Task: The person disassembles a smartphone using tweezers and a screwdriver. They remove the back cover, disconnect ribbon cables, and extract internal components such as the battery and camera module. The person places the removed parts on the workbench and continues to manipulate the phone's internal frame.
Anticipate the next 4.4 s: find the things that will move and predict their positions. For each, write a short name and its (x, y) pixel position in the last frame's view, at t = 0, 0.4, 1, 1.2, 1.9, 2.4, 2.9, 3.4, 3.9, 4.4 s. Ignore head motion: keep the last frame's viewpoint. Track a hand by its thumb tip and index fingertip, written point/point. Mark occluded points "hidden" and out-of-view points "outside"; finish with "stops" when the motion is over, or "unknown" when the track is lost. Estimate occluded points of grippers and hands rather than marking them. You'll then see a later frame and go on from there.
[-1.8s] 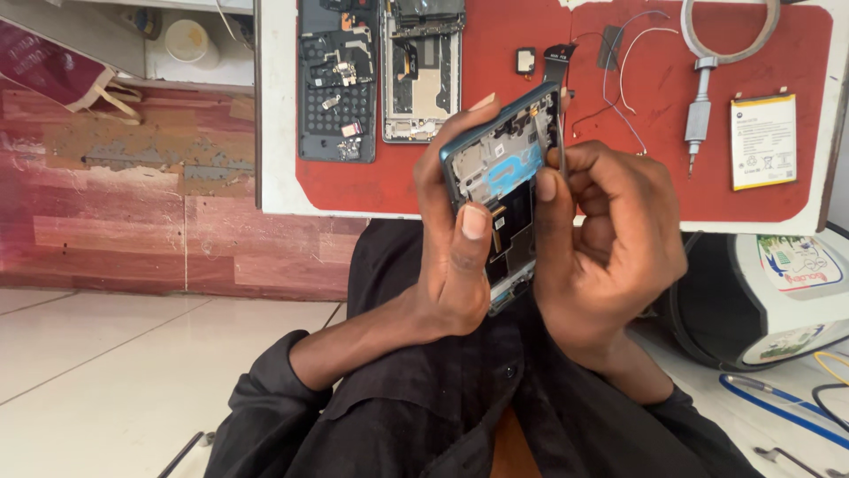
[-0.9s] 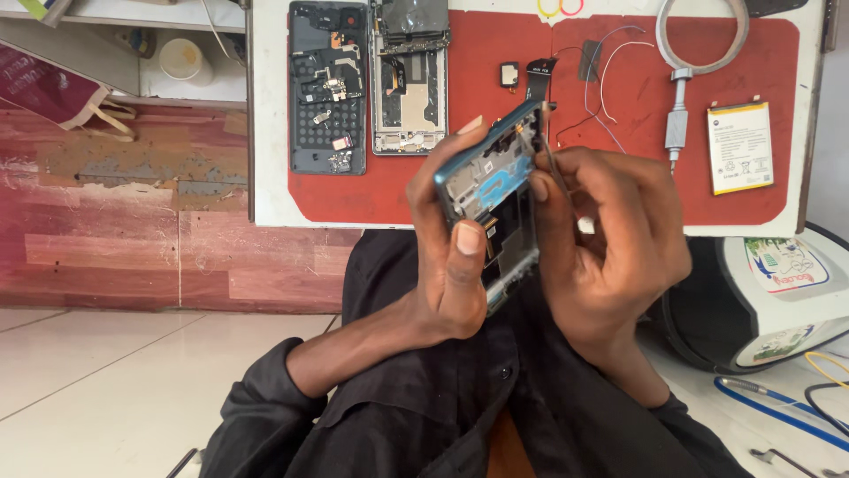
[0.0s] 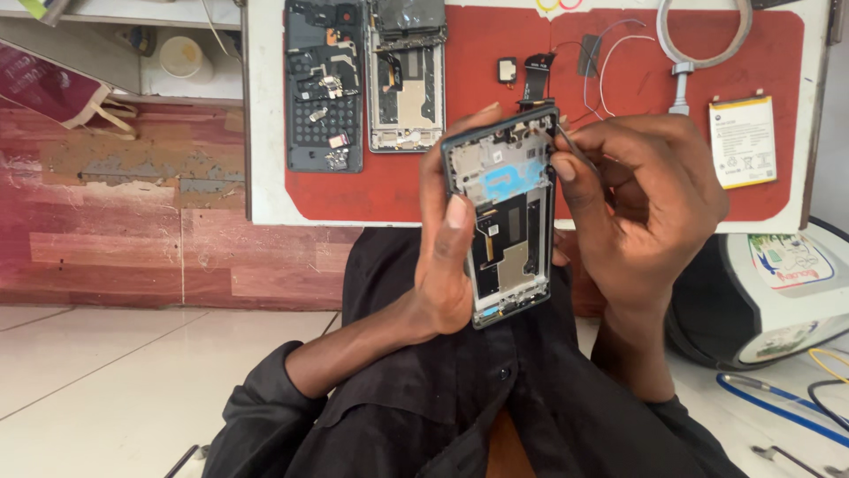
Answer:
phone frame with blue thermal paste: (504, 223) (505, 220) (510, 223) (513, 234) (484, 245) (496, 244) (497, 243) (500, 244) (486, 254) (492, 269)
metal tweezers: (585, 162) (596, 174) (630, 175) (627, 174) (603, 187) (593, 190) (589, 186) (561, 171) (620, 175) (638, 196)
left hand: (456, 199)/(481, 123) (456, 197)/(479, 120) (448, 177)/(482, 112) (444, 167)/(494, 108) (411, 142)/(510, 121) (423, 152)/(496, 116) (444, 165)/(496, 115) (465, 156)/(491, 117) (408, 122)/(511, 110) (407, 128)/(527, 131)
right hand: (563, 150)/(585, 135) (570, 158)/(595, 152) (589, 147)/(612, 141) (594, 147)/(615, 146) (577, 174)/(594, 154) (558, 171)/(578, 153) (551, 170)/(571, 154) (543, 173)/(549, 156) (585, 165)/(602, 143) (598, 185)/(611, 167)

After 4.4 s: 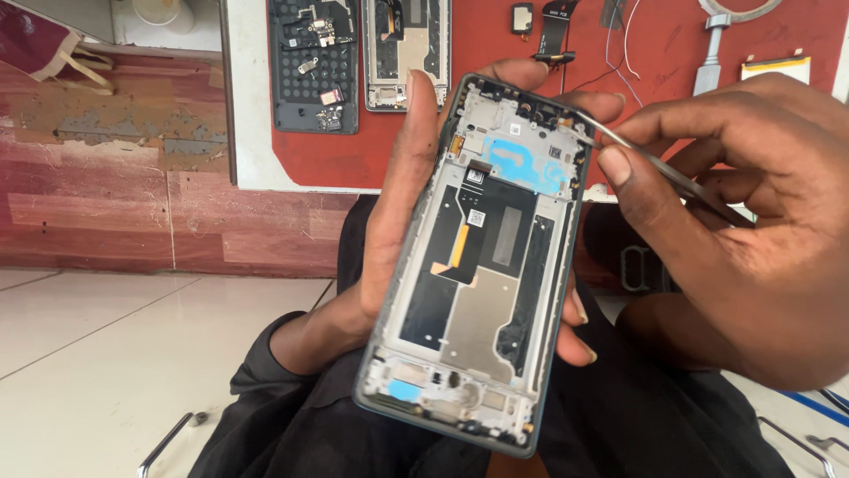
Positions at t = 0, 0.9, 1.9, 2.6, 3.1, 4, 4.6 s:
phone frame with blue thermal paste: (491, 250) (512, 239) (505, 224) (516, 238) (498, 256) (516, 238) (563, 222)
metal tweezers: (659, 167) (646, 162) (608, 147) (635, 147) (673, 150) (681, 156) (754, 168)
left hand: (397, 89)/(534, 92) (416, 90)/(539, 72) (458, 121)/(511, 73) (452, 122)/(535, 89) (444, 94)/(559, 81) (461, 127)/(574, 62) (524, 144)/(534, 67)
right hand: (614, 155)/(629, 134) (591, 147)/(616, 119) (577, 122)/(599, 107) (610, 133)/(642, 125) (603, 212)/(688, 132) (661, 159)/(697, 141) (656, 182)/(695, 162)

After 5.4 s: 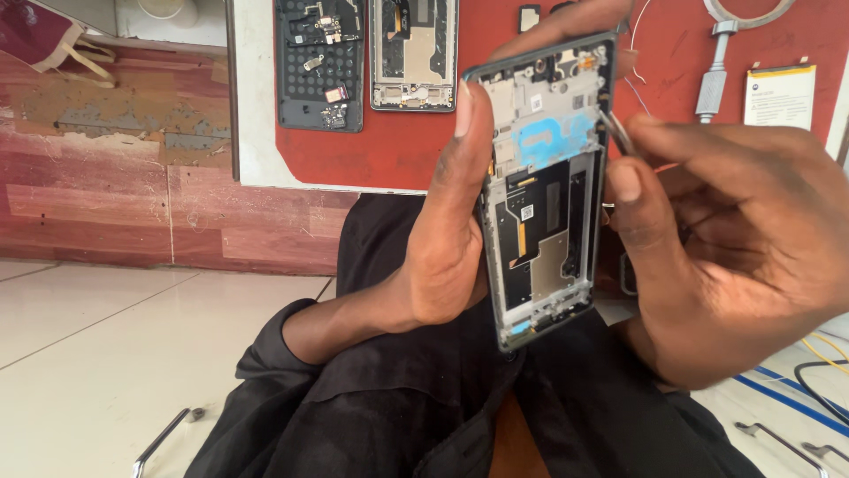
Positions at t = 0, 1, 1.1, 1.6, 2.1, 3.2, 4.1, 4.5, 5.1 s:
phone frame with blue thermal paste: (547, 202) (548, 216) (548, 217) (542, 220) (536, 217) (551, 238) (537, 227) (541, 235) (540, 239)
metal tweezers: (629, 151) (637, 153) (637, 153) (633, 148) (607, 146) (636, 141) (649, 158) (650, 161) (648, 171)
left hand: (451, 111)/(562, 65) (453, 132)/(566, 86) (456, 131)/(566, 86) (506, 149)/(569, 98) (477, 144)/(562, 92) (491, 128)/(576, 120) (459, 97)/(580, 96) (470, 116)/(578, 100) (489, 140)/(570, 115)
right hand: (632, 172)/(653, 145) (593, 121)/(626, 106) (595, 124)/(627, 109) (605, 144)/(626, 121) (586, 128)/(610, 124) (611, 130)/(635, 129) (623, 144)/(649, 142) (609, 143)/(642, 137) (601, 155)/(631, 142)

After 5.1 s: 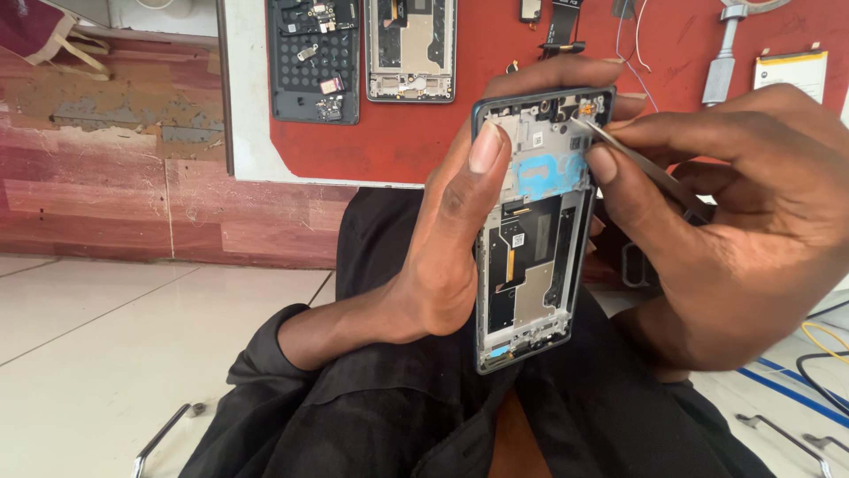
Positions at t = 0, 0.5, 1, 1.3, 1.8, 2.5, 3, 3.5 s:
phone frame with blue thermal paste: (535, 239) (533, 231) (534, 241) (542, 257) (537, 266) (533, 263) (537, 235) hidden
metal tweezers: (647, 167) (645, 161) (686, 170) (735, 176) (749, 189) (742, 183) (674, 189) (652, 175)
left hand: (480, 138)/(566, 110) (479, 139)/(573, 103) (475, 105)/(587, 89) (475, 102)/(614, 108) (483, 97)/(623, 152) (468, 97)/(612, 134) (466, 114)/(581, 103) unknown
right hand: (598, 151)/(630, 137) (613, 148)/(640, 138) (649, 165)/(686, 156) (632, 221)/(706, 166) (619, 288)/(673, 203) (623, 274)/(671, 188) (606, 202)/(663, 150) (604, 142)/(636, 139)

